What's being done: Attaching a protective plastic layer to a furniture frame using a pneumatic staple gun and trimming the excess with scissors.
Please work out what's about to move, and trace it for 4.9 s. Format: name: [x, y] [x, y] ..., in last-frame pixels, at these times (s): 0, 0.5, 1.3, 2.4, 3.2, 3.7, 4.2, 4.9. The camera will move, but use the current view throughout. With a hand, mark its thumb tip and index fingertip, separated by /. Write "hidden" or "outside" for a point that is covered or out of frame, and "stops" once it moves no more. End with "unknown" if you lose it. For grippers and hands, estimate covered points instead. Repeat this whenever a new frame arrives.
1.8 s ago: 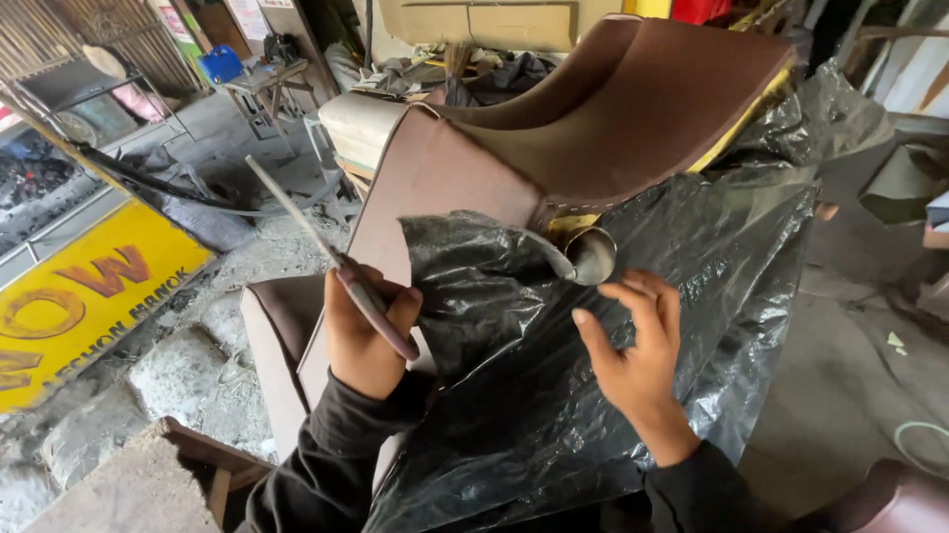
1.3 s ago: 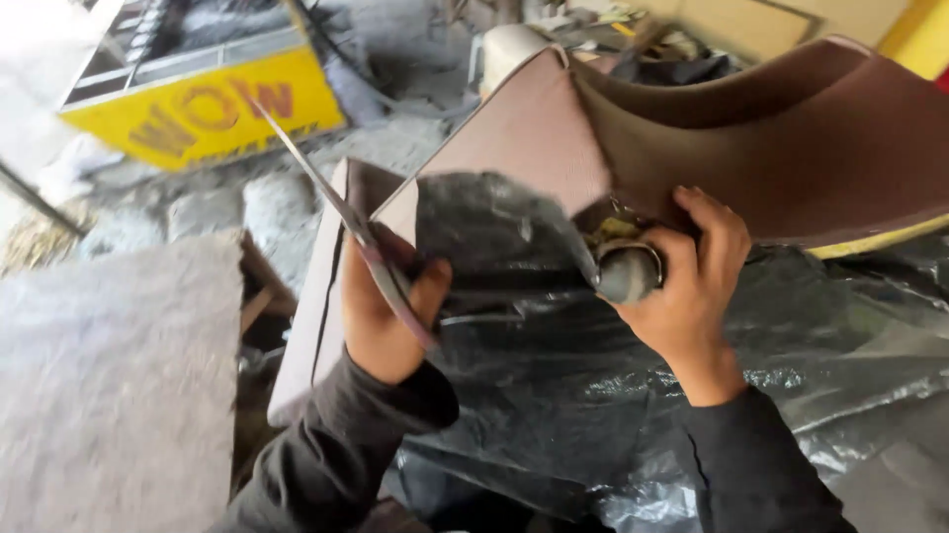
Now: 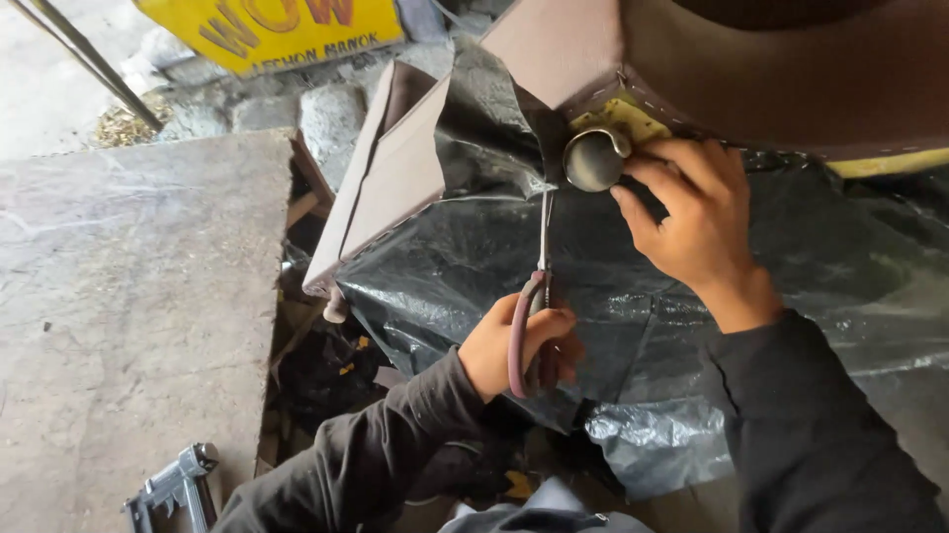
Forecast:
scissors with mauve handles: [541, 289] [655, 318] [633, 270] [345, 468] hidden hidden hidden hidden
black plastic sheet: [623, 311] [689, 325] [673, 307] [568, 308] [568, 308] [590, 323] [605, 324] [593, 304]
swivel caster wheel: [595, 160] [595, 160] [595, 160] [595, 160] [570, 183] [585, 184] [565, 180] [620, 152]
left hand: [584, 323]/[583, 345] [667, 340]/[657, 369] [642, 338]/[621, 320] [378, 457]/[351, 451] [178, 494]/[162, 463] [536, 220]/[549, 188] [488, 175]/[476, 170] [463, 131]/[457, 117]
right hand: [616, 178]/[626, 174] [629, 170]/[638, 175] [638, 157]/[632, 169] [633, 152]/[636, 134] [614, 178]/[566, 148] [558, 224]/[563, 167] [579, 192]/[565, 157] [596, 169]/[625, 143]

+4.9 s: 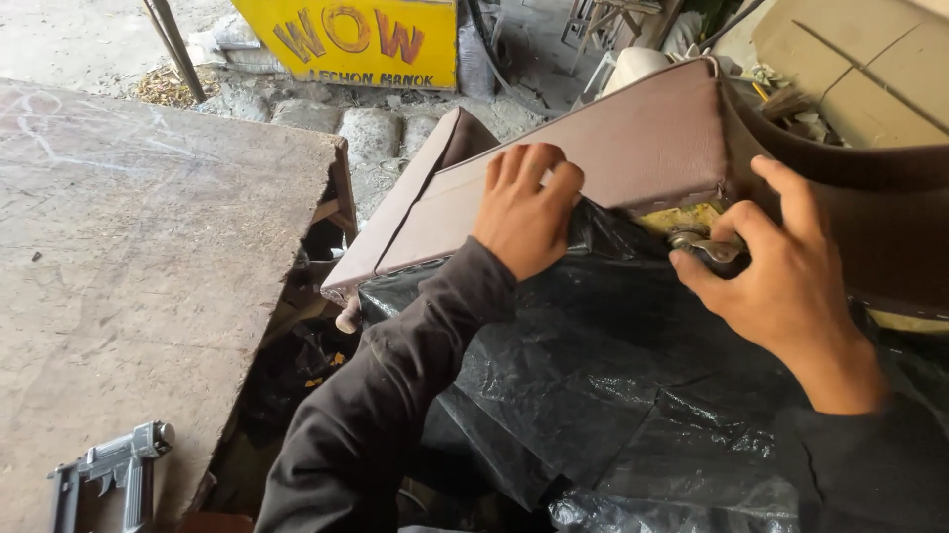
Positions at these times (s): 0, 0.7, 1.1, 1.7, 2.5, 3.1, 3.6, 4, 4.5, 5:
black plastic sheet: [638, 385] [637, 386] [655, 388] [620, 348] [635, 346] [523, 320] [443, 318] [524, 312] [636, 344] [640, 353]
swivel caster wheel: [715, 255] hidden hidden hidden hidden hidden hidden hidden [708, 281] [708, 281]
left hand: [566, 195]/[568, 181] [533, 193]/[551, 193] [537, 161]/[544, 149] [561, 240]/[553, 226] [617, 259]/[611, 250] [592, 242]/[591, 237] [565, 234]/[552, 213] [568, 219]/[558, 215] [607, 234]/[571, 220] [631, 231]/[592, 203]
right hand: [681, 262]/[715, 247] [646, 247]/[665, 250] [628, 255]/[593, 224] [635, 289]/[598, 256] [648, 251]/[665, 250] [610, 243]/[613, 236] unknown

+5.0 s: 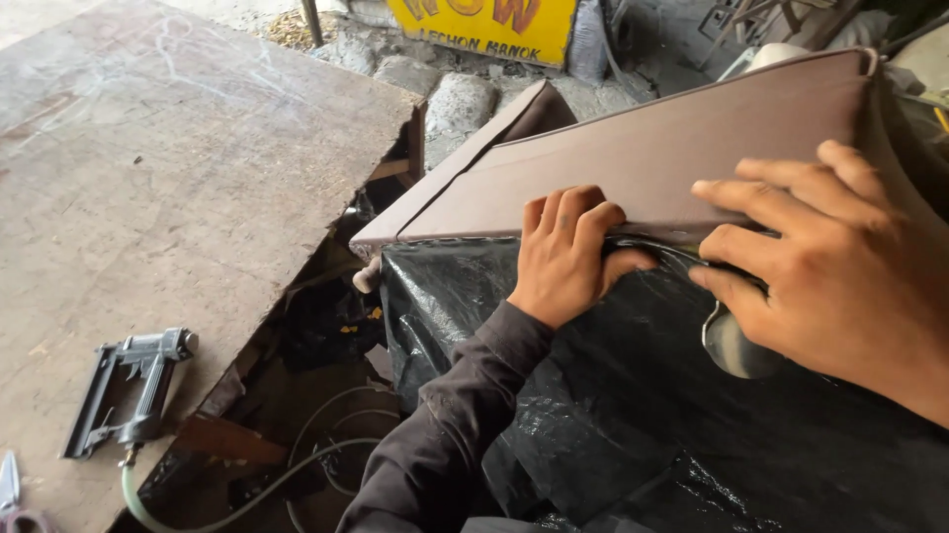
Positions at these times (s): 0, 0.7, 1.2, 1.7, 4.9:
black plastic sheet: [638, 407] [633, 419] [657, 456] [661, 451] [648, 441]
swivel caster wheel: [741, 341] [745, 333] [716, 349] [720, 347] [760, 376]
left hand: [654, 260]/[616, 215] [713, 278]/[706, 261] [681, 286]/[717, 285] [709, 273]/[663, 263] [170, 404]/[126, 395]
right hand: [698, 265]/[716, 258] [702, 338]/[743, 235] [748, 297]/[755, 276] [765, 302]/[768, 291] unknown

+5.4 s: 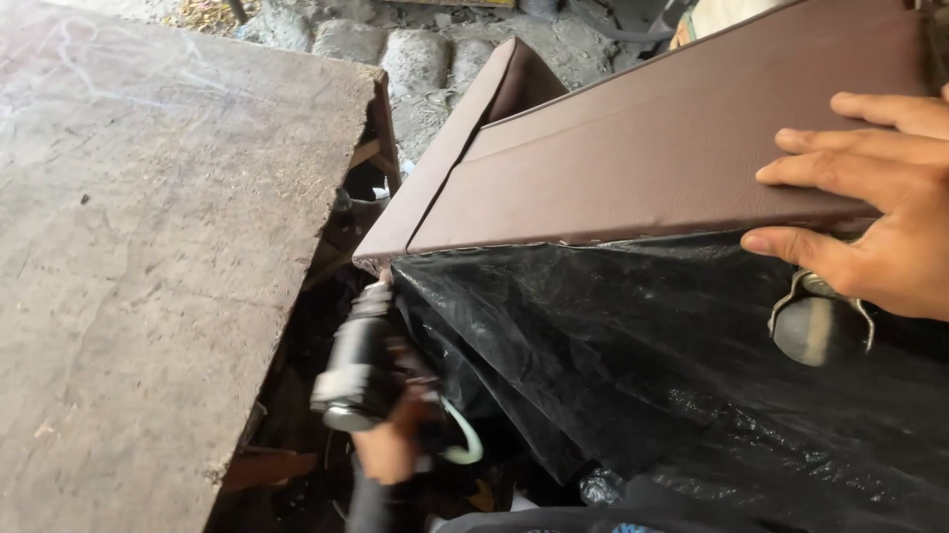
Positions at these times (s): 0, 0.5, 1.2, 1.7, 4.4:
pneumatic staple gun: [366, 363] [557, 342] [592, 343] [643, 355] [164, 480]
left hand: [416, 391]/[397, 371] [606, 416]/[606, 344] [638, 415]/[639, 362] [673, 414]/[680, 395] [216, 483]/[170, 458]
right hand: [752, 238]/[771, 169] [758, 230]/[778, 166] [748, 226]/[766, 165] [758, 237]/[770, 171] [790, 265]/[812, 221]

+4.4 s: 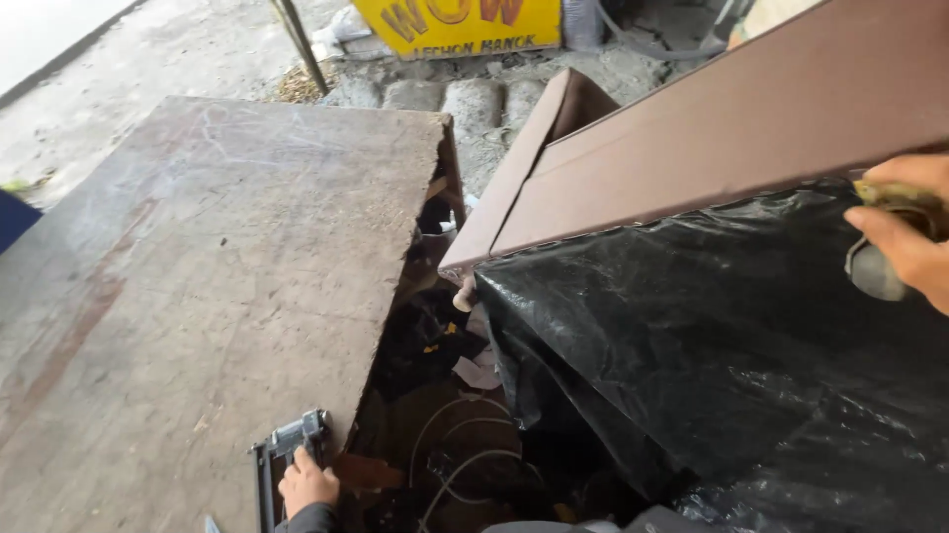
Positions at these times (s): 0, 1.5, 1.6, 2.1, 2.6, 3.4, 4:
scissors with mauve handles: [211, 524] [377, 381] [444, 341] [714, 181] [767, 157] [829, 157] [882, 162]
pneumatic staple gun: [291, 462] hidden hidden [342, 425] stops
left hand: [330, 468]/[296, 444] [371, 386]/[361, 406] [440, 355]/[432, 335] [636, 187]/[661, 153] [685, 131]/[694, 136] [742, 137]/[739, 99] [769, 145]/[745, 110]
right hand: [855, 213]/[871, 169] [842, 202]/[886, 184] [857, 177]/[876, 188] [875, 177]/[880, 181] [891, 180]/[888, 186] outside outside

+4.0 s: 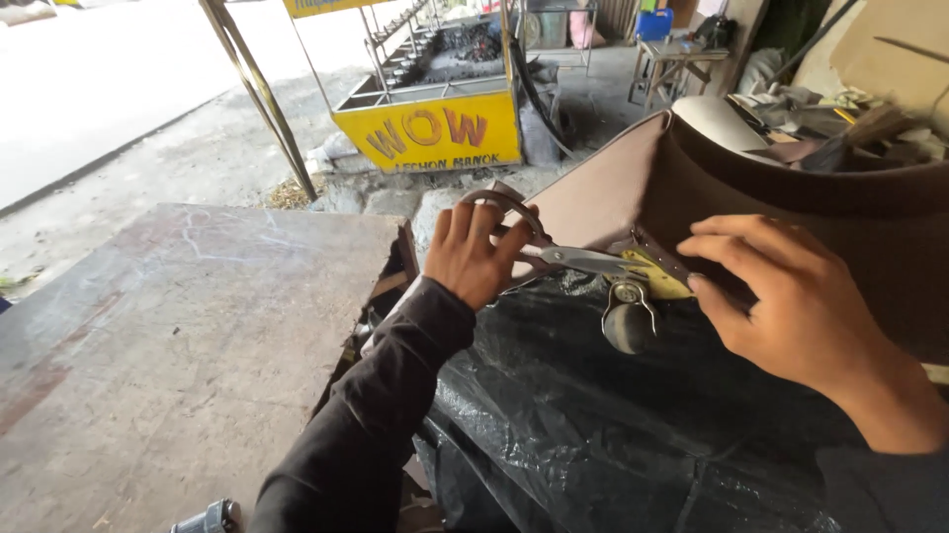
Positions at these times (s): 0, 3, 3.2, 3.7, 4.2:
scissors with mauve handles: [540, 253] [243, 444] stops
pneumatic staple gun: [208, 520] [249, 447] [382, 401] [578, 339] [585, 339]
left hand: [548, 244]/[523, 219] [265, 482]/[279, 453] [382, 441]/[373, 386] [540, 375]/[546, 312] [563, 386]/[555, 317]
right hand: [697, 276]/[685, 250] [659, 195]/[631, 203] stops

